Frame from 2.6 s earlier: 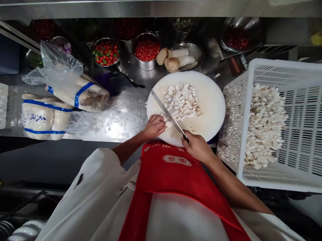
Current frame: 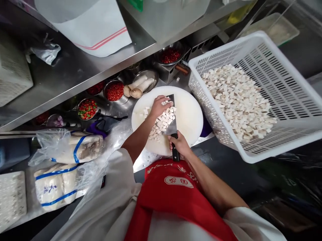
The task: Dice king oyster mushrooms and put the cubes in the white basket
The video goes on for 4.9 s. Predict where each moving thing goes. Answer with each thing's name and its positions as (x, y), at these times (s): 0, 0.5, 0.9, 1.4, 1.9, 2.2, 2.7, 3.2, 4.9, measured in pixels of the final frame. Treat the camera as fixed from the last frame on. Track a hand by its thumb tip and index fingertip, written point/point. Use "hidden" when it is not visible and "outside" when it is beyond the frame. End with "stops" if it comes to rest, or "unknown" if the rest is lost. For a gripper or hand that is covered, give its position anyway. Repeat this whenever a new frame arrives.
steel cleaver with black handle: (172, 120) (285, 78) (290, 74) (193, 126) (162, 135) (176, 131) (288, 100) (247, 108) (290, 87)
large heap of mushroom cubes: (165, 118) (267, 74) (251, 97) hidden hidden hidden hidden hidden hidden
small heap of mushroom cubes: hidden (180, 116) (180, 116) (153, 126) (150, 123) (167, 119) (266, 95) hidden hidden
left hand: (171, 103)/(170, 100) (277, 45)/(266, 47) (208, 81)/(202, 81) (151, 121)/(145, 115) (162, 127)/(155, 121) (175, 122)/(168, 115) (296, 105)/(294, 89) (185, 84)/(182, 82) (152, 86)/(146, 84)
right hand: (167, 136)/(172, 136) (265, 113)/(272, 110) (281, 110)/(283, 114) (199, 145)/(205, 148) (163, 151)/(167, 152) (177, 149)/(182, 151) (277, 117)/(281, 117) (244, 142)/(247, 143) (259, 122)/(262, 127)

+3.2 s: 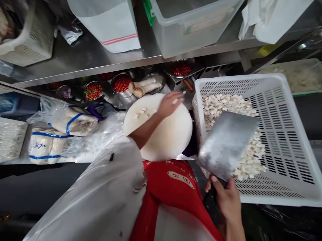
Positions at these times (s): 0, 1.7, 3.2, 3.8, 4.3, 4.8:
steel cleaver with black handle: (227, 146) (273, 143) (155, 134) (148, 137) (150, 137) (151, 136)
king oyster mushroom: (147, 88) (147, 89) (149, 135) (150, 136) stops
left hand: (182, 100)/(182, 98) (155, 91)/(152, 87) (148, 141)/(147, 135) (147, 135)/(145, 136) (148, 134)/(147, 135) (147, 133)/(147, 133)
right hand: (210, 175)/(213, 178) (230, 163)/(233, 169) (165, 160)/(166, 155) (161, 167)/(160, 156) (161, 164)/(161, 156) (161, 160)/(159, 152)

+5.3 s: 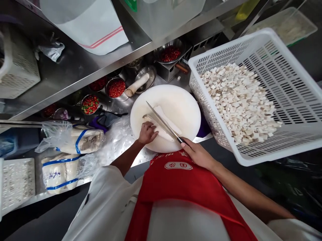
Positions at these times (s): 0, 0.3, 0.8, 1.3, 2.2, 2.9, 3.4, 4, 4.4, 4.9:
steel cleaver with black handle: (163, 121) (157, 129) (154, 124) (163, 132) (161, 131) (159, 125) (160, 131) (153, 125) (155, 129) (188, 123)
left hand: (157, 132)/(156, 128) (157, 132)/(155, 128) (158, 132)/(156, 128) (158, 132)/(156, 128) (158, 133)/(156, 129) (158, 133)/(157, 128) (158, 133)/(156, 130) (156, 133)/(155, 130) (156, 134)/(155, 129) (156, 131)/(159, 122)
right hand: (182, 143)/(177, 136) (178, 152)/(173, 143) (171, 143)/(168, 137) (182, 154)/(180, 149) (178, 152)/(174, 144) (176, 148)/(174, 143) (181, 154)/(177, 147) (171, 144)/(169, 140) (163, 145)/(157, 134) (190, 153)/(188, 146)

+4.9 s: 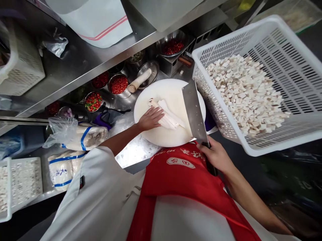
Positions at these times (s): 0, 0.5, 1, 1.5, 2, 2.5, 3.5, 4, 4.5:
steel cleaver with black handle: (195, 115) (188, 128) (170, 127) (170, 119) (160, 125) (153, 121) (161, 127) (151, 122) (162, 131)
king oyster mushroom: (164, 116) (158, 129) (151, 128) (159, 130) (158, 129) (157, 128) (158, 126) (155, 127) (159, 126)
left hand: (161, 126)/(164, 116) (152, 131)/(156, 126) (148, 131)/(155, 127) (158, 133)/(155, 124) (164, 134)/(161, 129) (164, 134)/(162, 130) (162, 134)/(160, 131) (162, 134)/(159, 131) (161, 136)/(158, 132)
right hand: (198, 145)/(195, 138) (193, 157)/(190, 150) (182, 146)/(178, 142) (186, 133)/(181, 128) (181, 138)/(177, 135) (170, 133)/(172, 134) (179, 139)/(180, 140) (171, 134)/(172, 135) (182, 146)/(177, 138)

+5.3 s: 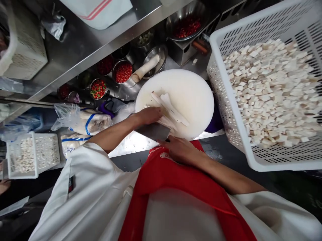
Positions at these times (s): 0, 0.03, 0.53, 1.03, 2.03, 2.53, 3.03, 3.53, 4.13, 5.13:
steel cleaver with black handle: (154, 132) (153, 133) (151, 138) (152, 135) (154, 131) (163, 115) (169, 107) (168, 107) (169, 108) (153, 115)
flat king oyster mushroom slices: (171, 109) (171, 109) (173, 112) (172, 111) (175, 117) (151, 59) (159, 118) stops
left hand: (159, 120)/(159, 120) (159, 119)/(159, 120) (162, 109)/(171, 102) (161, 105)/(162, 105) (165, 111)/(168, 113) (145, 77)/(144, 67) (152, 125)/(155, 115) (145, 109)/(152, 111) (146, 113)/(152, 110) (149, 111)/(148, 109)
right hand: (167, 150)/(157, 140) (166, 151)/(156, 141) (173, 154)/(160, 145) (168, 152)/(160, 144) (170, 148)/(161, 138) (181, 135)/(171, 123) (188, 129)/(180, 115) (186, 130)/(179, 116) (183, 133)/(183, 124) (168, 137)/(169, 131)

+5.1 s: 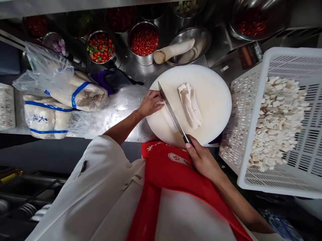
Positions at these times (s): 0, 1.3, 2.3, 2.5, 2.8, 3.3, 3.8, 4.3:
steel cleaver with black handle: (172, 112) (174, 119) (165, 106) (164, 103) (163, 105) (165, 105) (174, 119) (160, 101)
left hand: (164, 105)/(162, 102) (172, 126)/(171, 119) (162, 104)/(160, 101) (163, 109)/(161, 106) (171, 127)/(171, 124) (173, 128)/(173, 125) (173, 128)/(172, 126) (155, 103)/(155, 102)
right hand: (187, 144)/(183, 135) (188, 150)/(184, 142) (176, 131)/(175, 127) (176, 131)/(174, 126) (177, 131)/(174, 127) (179, 133)/(176, 128) (188, 149)/(185, 141) (173, 130)/(171, 125)

